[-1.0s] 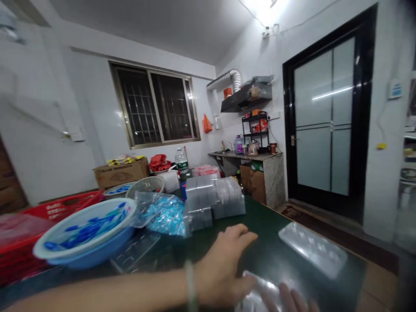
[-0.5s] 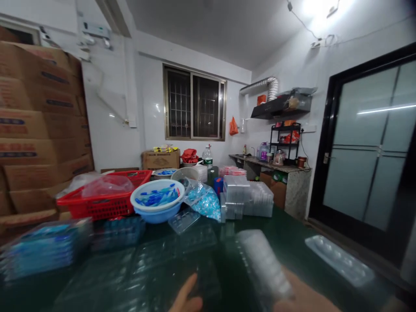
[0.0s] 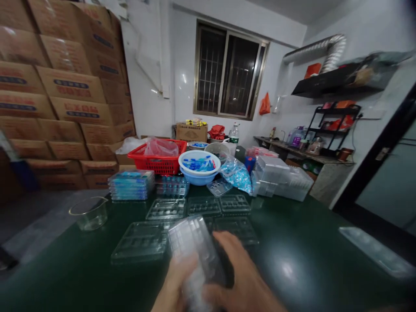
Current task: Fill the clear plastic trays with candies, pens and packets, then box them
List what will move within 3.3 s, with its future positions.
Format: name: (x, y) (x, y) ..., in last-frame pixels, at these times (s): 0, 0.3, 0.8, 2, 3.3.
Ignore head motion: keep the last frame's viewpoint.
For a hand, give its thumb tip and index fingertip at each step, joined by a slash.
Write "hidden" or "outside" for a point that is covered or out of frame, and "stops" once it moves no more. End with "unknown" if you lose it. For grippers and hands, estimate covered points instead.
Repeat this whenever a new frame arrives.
stack of clear plastic trays: (195, 258) (188, 261) (189, 269) (194, 268) (204, 272)
left hand: (198, 270)/(198, 242) (193, 270)/(189, 242) (200, 283)/(192, 246) (177, 268)/(184, 282) (211, 271)/(206, 251)

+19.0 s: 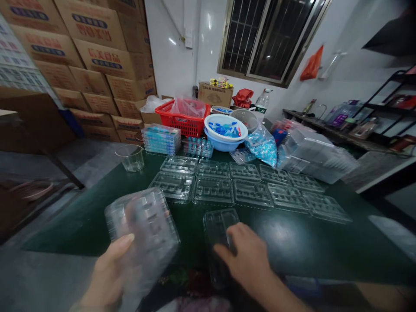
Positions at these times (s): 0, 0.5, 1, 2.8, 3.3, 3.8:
stack of clear plastic trays: hidden hidden (120, 251) hidden (192, 229) (229, 231)
clear plastic tray: (222, 241) (162, 236) (152, 218) stops
clear plastic tray: hidden hidden hidden (216, 233) (196, 223) (196, 223)
right hand: (224, 243)/(231, 238) (166, 267)/(168, 257) (143, 260)/(149, 253) (223, 252)/(214, 236) (206, 272)/(207, 255) (237, 252)/(240, 261)

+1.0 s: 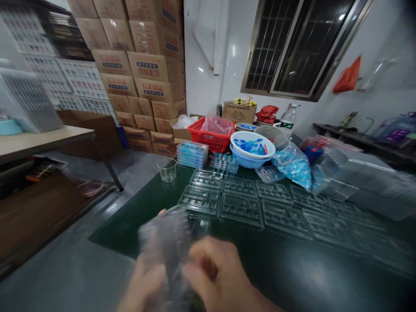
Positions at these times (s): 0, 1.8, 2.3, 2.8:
stack of clear plastic trays: (168, 256) hidden (229, 247) (269, 257)
clear plastic tray: hidden (246, 256) (224, 240) (224, 240)
right hand: (186, 269)/(190, 263) (257, 280)/(246, 259) (246, 299)/(245, 279) (281, 285)/(283, 297)

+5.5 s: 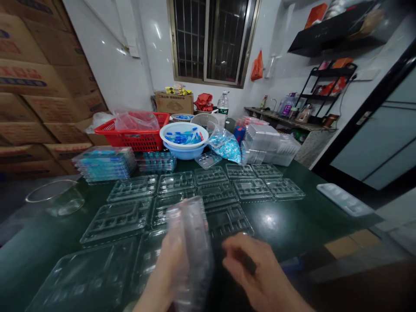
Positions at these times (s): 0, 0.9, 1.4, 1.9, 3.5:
stack of clear plastic trays: (190, 250) (219, 253) (184, 231) (183, 228) (242, 244)
left hand: (179, 235)/(182, 212) (231, 260)/(208, 203) (193, 201)/(185, 190) (194, 199)/(187, 192) unknown
right hand: (226, 260)/(221, 250) (247, 281)/(255, 294) (310, 224)/(312, 231) (306, 213)/(308, 215) (245, 253)/(250, 259)

